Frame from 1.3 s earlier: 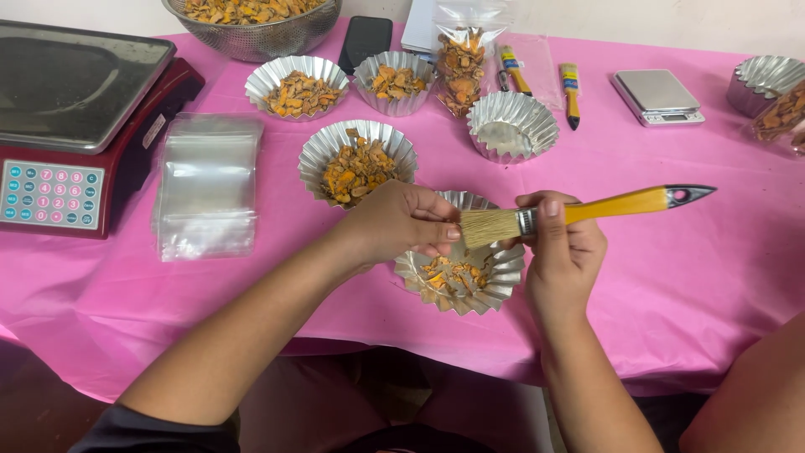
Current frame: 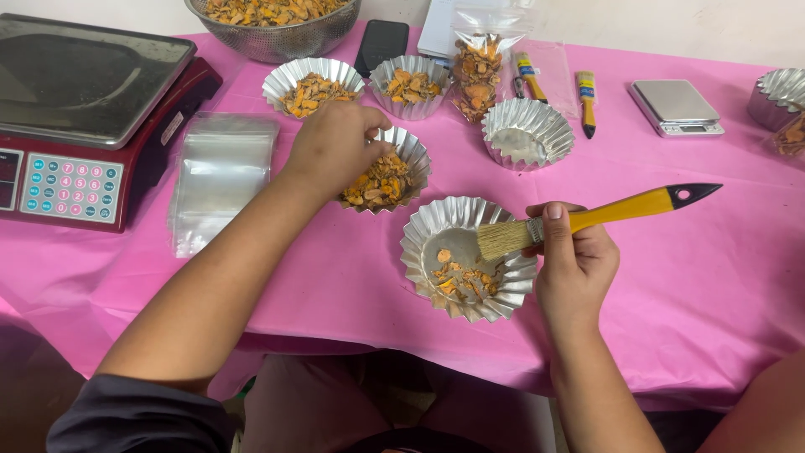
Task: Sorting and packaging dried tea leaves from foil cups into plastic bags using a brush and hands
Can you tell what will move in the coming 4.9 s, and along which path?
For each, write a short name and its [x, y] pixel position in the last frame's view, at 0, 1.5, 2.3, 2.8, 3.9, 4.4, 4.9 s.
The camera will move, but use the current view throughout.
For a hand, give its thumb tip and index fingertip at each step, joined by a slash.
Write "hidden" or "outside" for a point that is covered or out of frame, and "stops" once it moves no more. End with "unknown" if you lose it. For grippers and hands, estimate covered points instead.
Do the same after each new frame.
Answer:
yellow-handled paintbrush: [599, 215] [663, 237] [648, 227] [597, 218] [614, 216] stops
pinch of dried orange pieces: [463, 281] [470, 293] [466, 253] [458, 253] [456, 237] hidden hidden
left hand: [383, 148]/[388, 131] [465, 276]/[471, 290] [457, 257]/[477, 259] [467, 247]/[474, 235] [455, 234]/[466, 223] [375, 148]/[383, 140] [369, 141]/[374, 155]
right hand: [554, 205]/[531, 214] [650, 217]/[606, 218] [618, 213]/[585, 213] [559, 210]/[538, 211] [576, 208]/[548, 207] stops

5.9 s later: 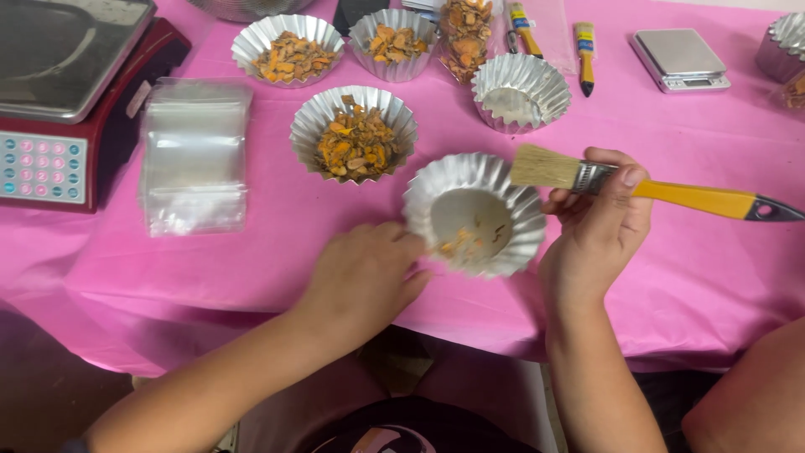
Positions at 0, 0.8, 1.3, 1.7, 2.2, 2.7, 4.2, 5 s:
yellow-handled paintbrush: [657, 190] [569, 213] [631, 224] [415, 270] [465, 304] [486, 293] [611, 227] [459, 129]
fluted foil cup with a few crumbs: [474, 215] [490, 188] [508, 191] [508, 191] [508, 191] [508, 191] [524, 193] [392, 117]
fluted foil cup full of dried orange pieces: [353, 133] [353, 133] [353, 133] [353, 133] [353, 133] [353, 133] [365, 245] [378, 254]
right hand: [634, 175]/[592, 159] [544, 205]/[561, 191] [595, 196]/[616, 188] [393, 262]/[411, 281] [423, 287]/[429, 297] [423, 281]/[411, 289] [578, 218]/[574, 198] [448, 125]/[452, 131]

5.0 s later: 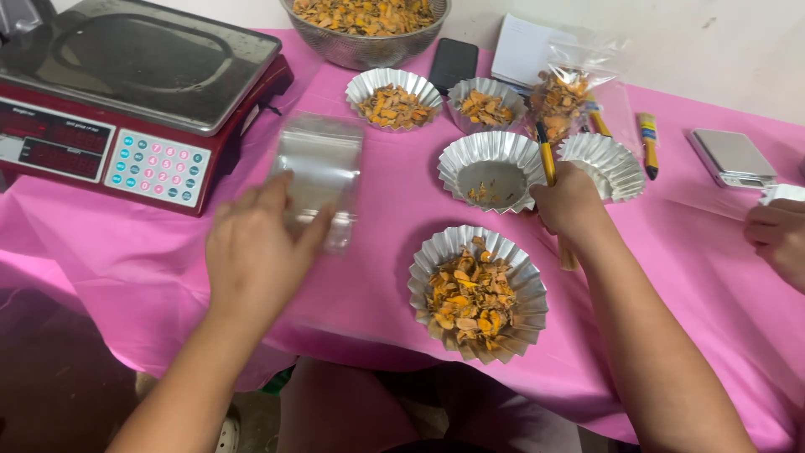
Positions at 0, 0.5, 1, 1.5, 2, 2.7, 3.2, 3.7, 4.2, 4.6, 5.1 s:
yellow-handled paintbrush: [553, 193] [603, 249] [606, 276] [627, 283] stops
clear plastic zip bag: [314, 180] [318, 173] [327, 170] [442, 103] [531, 139] [540, 125] [557, 118] [554, 131] [547, 132] [531, 146] [518, 145]
left hand: [333, 214]/[289, 176] [365, 197]/[290, 131] [355, 203]/[305, 130] [398, 137]/[406, 85] [543, 220]/[546, 78] [495, 129]/[446, 72] [495, 139]/[507, 136] [533, 194]/[539, 161] [525, 181]/[542, 162] [529, 191]/[545, 178] [533, 186]/[553, 168]
right hand: [543, 187]/[546, 193] [563, 235]/[577, 248] [582, 260]/[595, 247] [600, 183]/[590, 151] [572, 163]/[561, 147] [605, 163]/[603, 143] [542, 187]/[606, 132] [534, 201]/[558, 141] [526, 198]/[552, 144] [523, 199]/[537, 163] [534, 200]/[542, 163]

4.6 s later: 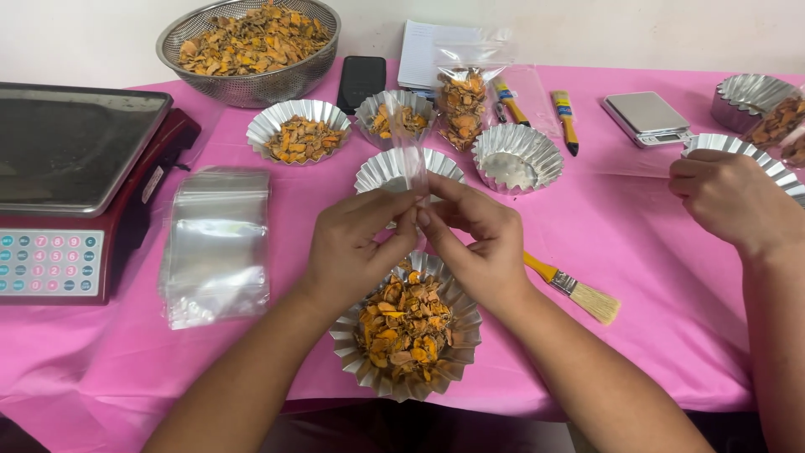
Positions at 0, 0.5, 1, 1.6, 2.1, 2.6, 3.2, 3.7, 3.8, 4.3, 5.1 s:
clear plastic zip bag: [407, 164] [393, 166] [394, 164] [408, 171] [388, 181] [410, 173] [405, 209] [405, 221] [408, 221] [414, 238] [417, 241]
left hand: [416, 211]/[426, 195] [417, 205]/[429, 184] [418, 209]/[431, 191] [443, 229]/[409, 215] [419, 212]/[399, 237] [409, 213]/[392, 229] [438, 275]/[407, 165] [446, 253]/[414, 178] [450, 255]/[417, 182] [471, 269]/[475, 230] [452, 290]/[436, 192]
right hand: [417, 218]/[421, 178] [427, 218]/[424, 178] [433, 213]/[426, 175] [434, 216]/[434, 174] [439, 222]/[439, 163] [459, 199]/[460, 146] [425, 238]/[438, 160] [442, 222]/[447, 168] [442, 224]/[448, 171] [441, 240]/[424, 247] [435, 240]/[438, 242]

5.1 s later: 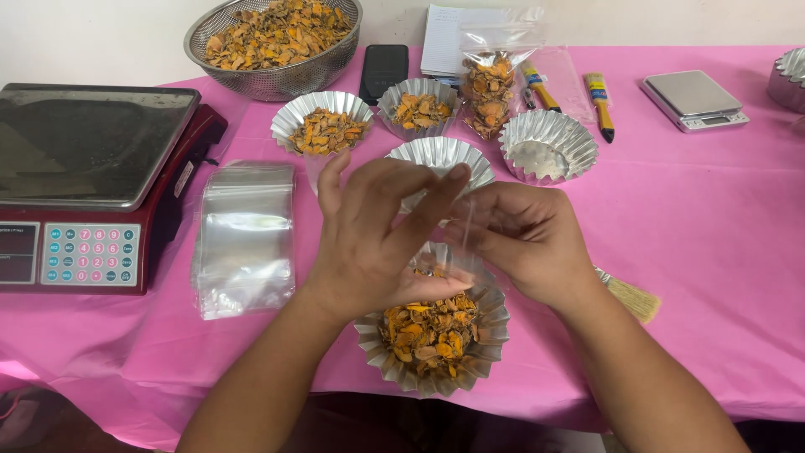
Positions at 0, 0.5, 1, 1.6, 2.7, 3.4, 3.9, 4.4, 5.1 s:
clear plastic zip bag: [440, 233] [448, 235] [331, 171] [318, 165] [246, 139] [255, 135] [263, 140] [269, 140] [293, 141]
left hand: [477, 283]/[461, 182] [481, 279]/[462, 189] [339, 199]/[338, 97] [341, 212]/[315, 94] [282, 174]/[230, 87] [277, 163]/[249, 94] [292, 177]/[249, 101] [317, 181]/[250, 90] [351, 173]/[254, 88]
right hand: [459, 231]/[462, 234] [464, 237]/[456, 226] [481, 209]/[465, 165] [406, 271]/[424, 184] [363, 29]/[402, 87] [369, 35]/[407, 78] [366, 7]/[381, 61] [502, 161]/[502, 151] [442, 104]/[428, 113]

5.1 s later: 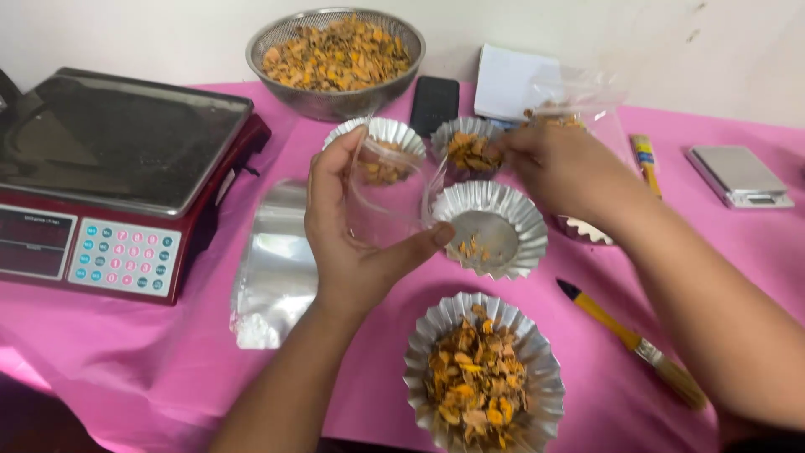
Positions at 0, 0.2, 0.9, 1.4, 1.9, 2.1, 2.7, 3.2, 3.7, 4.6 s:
clear plastic zip bag: [392, 189] [366, 188] [366, 188] [359, 191] [363, 188] [365, 191] [372, 190] [369, 188] [371, 189] [430, 206]
left hand: [448, 229]/[361, 131] [428, 227]/[324, 135] [427, 227]/[321, 133] [423, 227]/[314, 137] [421, 221]/[329, 138] [421, 222]/[334, 140] [428, 229]/[331, 138] [426, 226]/[333, 135] [434, 236]/[327, 137] [475, 257]/[399, 155]
right hand: [513, 153]/[493, 157] [467, 113]/[442, 117] [468, 110]/[446, 111] [472, 104]/[450, 101] [468, 113]/[441, 114] [468, 109]/[440, 107] [468, 110]/[440, 108] [466, 109]/[437, 103] [469, 102]/[440, 87] [592, 317]/[589, 284]

